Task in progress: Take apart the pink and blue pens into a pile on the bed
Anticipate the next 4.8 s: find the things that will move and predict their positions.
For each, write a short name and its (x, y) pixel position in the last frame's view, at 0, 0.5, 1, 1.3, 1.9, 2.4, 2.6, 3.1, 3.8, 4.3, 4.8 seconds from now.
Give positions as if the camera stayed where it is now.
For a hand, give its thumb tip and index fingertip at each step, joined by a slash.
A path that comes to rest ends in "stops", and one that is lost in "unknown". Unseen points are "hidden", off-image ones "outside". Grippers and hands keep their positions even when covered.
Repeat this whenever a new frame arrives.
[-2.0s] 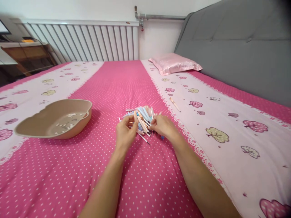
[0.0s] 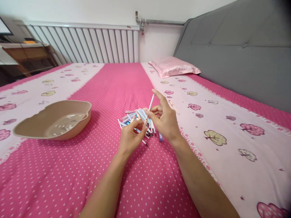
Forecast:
peach pen barrel: (145, 124) (141, 122) (125, 118) (124, 118) (125, 118) (129, 118) (129, 118) (129, 118) (129, 118) (143, 123) (143, 123)
white ink refill: (151, 104) (139, 114) (121, 110) (121, 110) (122, 110) (126, 110) (126, 110) (127, 110) (127, 110) (146, 116) (146, 116)
translucent pink pen barrel: hidden hidden hidden hidden hidden hidden (158, 118) (158, 122) (158, 110) (156, 104) (156, 104)
left hand: (148, 127)/(147, 125) (145, 125)/(144, 121) (129, 120)/(128, 118) (129, 120)/(128, 119) (130, 120)/(129, 119) (134, 120)/(132, 119) (134, 120)/(132, 119) (134, 120)/(132, 120) (134, 120)/(132, 119) (145, 126)/(146, 124) (144, 125)/(145, 124)
right hand: (150, 111)/(153, 90) (145, 114)/(137, 108) (166, 114)/(162, 110) (162, 122)/(158, 120) (157, 119)/(154, 119) (153, 123)/(155, 120) (159, 119)/(159, 115) (160, 121)/(156, 121) (159, 112)/(159, 108) (156, 103)/(154, 102) (157, 103)/(154, 102)

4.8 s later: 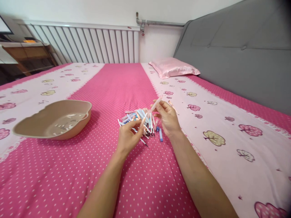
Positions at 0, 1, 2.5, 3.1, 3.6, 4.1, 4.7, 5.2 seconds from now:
peach pen barrel: (142, 124) (139, 122) (144, 122) (144, 122) (135, 120) (125, 118) (125, 121) (128, 122)
white ink refill: (145, 116) (141, 113) hidden hidden (135, 112) (123, 110) (123, 113) (127, 114)
translucent pink pen cap: hidden (155, 114) (150, 106) (150, 105) (156, 114) hidden hidden hidden
left hand: (144, 125)/(145, 124) (143, 124)/(142, 122) (145, 127)/(147, 126) (145, 126)/(148, 128) (139, 123)/(140, 121) (129, 121)/(129, 118) (129, 125)/(131, 122) (131, 126)/(134, 126)
right hand: (157, 104)/(154, 102) (154, 115)/(157, 123) (148, 113)/(147, 112) (148, 112)/(146, 107) (155, 116)/(157, 115) (152, 118)/(146, 112) (154, 120)/(149, 120) (142, 123)/(138, 118)

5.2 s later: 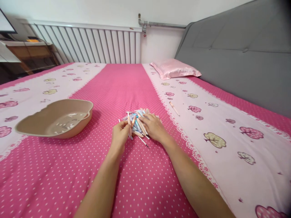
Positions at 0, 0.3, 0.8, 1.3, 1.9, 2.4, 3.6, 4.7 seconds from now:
peach pen barrel: (129, 122) (131, 122) (134, 122) (142, 122) (144, 125) (144, 125) stops
white ink refill: (128, 114) (130, 114) (134, 113) (144, 116) (149, 119) hidden hidden hidden
peach pen cap with orange end: hidden hidden (149, 110) (156, 108) (154, 111) (148, 115) (146, 111) (145, 110)
left hand: (132, 126)/(134, 126) (133, 127)/(135, 126) (138, 125)/(138, 125) (145, 127)/(145, 125) (147, 130)/(149, 128) (148, 129)/(149, 128) stops
right hand: (143, 123)/(139, 118) (145, 122)/(143, 121) (152, 112)/(152, 110) (160, 105)/(159, 108) (158, 105)/(155, 107) (150, 110)/(147, 108) (143, 118)/(142, 111) (143, 118)/(143, 110)

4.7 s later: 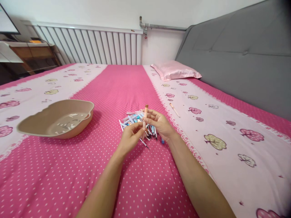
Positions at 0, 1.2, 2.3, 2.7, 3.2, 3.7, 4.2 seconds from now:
peach pen barrel: (144, 124) (144, 124) (145, 125) (145, 130) (146, 130) (145, 132) (140, 128)
peach pen cap with orange end: (146, 111) (145, 111) (147, 112) (144, 112) (146, 111) (144, 112) (137, 111)
left hand: (148, 128)/(149, 128) (147, 127)/(149, 128) (149, 128)/(150, 129) (146, 128)/(150, 129) (148, 128)/(151, 130) (148, 130)/(148, 132) (146, 126)/(142, 128)

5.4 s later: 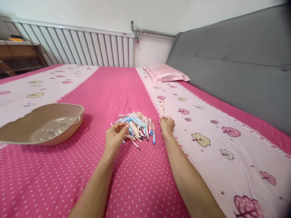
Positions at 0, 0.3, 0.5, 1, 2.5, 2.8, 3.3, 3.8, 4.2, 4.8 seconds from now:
right hand: (162, 118)/(162, 116) (167, 117)/(166, 116) (167, 118)/(167, 117) (168, 117)/(168, 117) (155, 117)/(156, 112) (146, 122)/(145, 118) (138, 129)/(134, 127) (137, 133)/(137, 132) (149, 123)/(146, 121) (148, 123)/(142, 120)

